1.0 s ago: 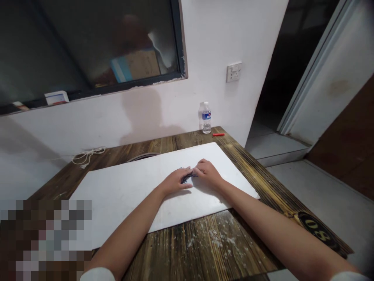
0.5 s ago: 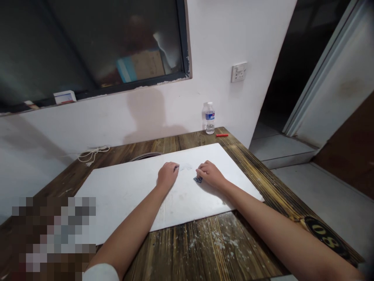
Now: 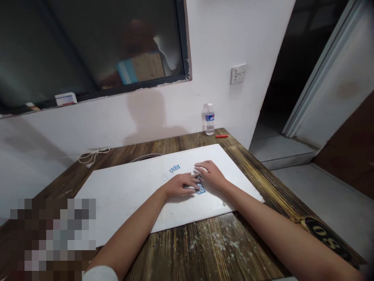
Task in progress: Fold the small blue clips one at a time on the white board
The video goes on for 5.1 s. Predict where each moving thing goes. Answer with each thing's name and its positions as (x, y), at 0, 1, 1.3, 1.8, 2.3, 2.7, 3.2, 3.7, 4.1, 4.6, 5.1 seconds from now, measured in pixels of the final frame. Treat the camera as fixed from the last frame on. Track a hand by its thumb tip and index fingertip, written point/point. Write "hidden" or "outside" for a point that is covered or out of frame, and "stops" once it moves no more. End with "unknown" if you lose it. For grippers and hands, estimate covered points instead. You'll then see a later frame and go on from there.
bunch of small blue and white clips: (200, 185) (195, 188) (195, 188) (195, 184) (196, 180) (197, 179) (194, 175) (194, 174) (193, 175) (196, 184) (189, 173)
left hand: (196, 191)/(201, 187) (181, 168)/(179, 171) (183, 173)/(181, 176) (192, 178)/(192, 174) (190, 176)/(193, 171) (196, 190)/(197, 180) (190, 176)/(193, 172) (194, 182)/(195, 181) (185, 170)/(185, 173) (197, 194)/(202, 184) (187, 174)/(188, 171)
right hand: (199, 168)/(194, 169) (201, 172)/(206, 181) (196, 178)/(208, 184) (192, 183)/(200, 182) (201, 164)/(200, 174) (200, 175)/(200, 171) (199, 172)/(197, 176) (201, 171)/(194, 167) (199, 172)/(198, 177) (202, 165)/(202, 173) (197, 180)/(195, 185)

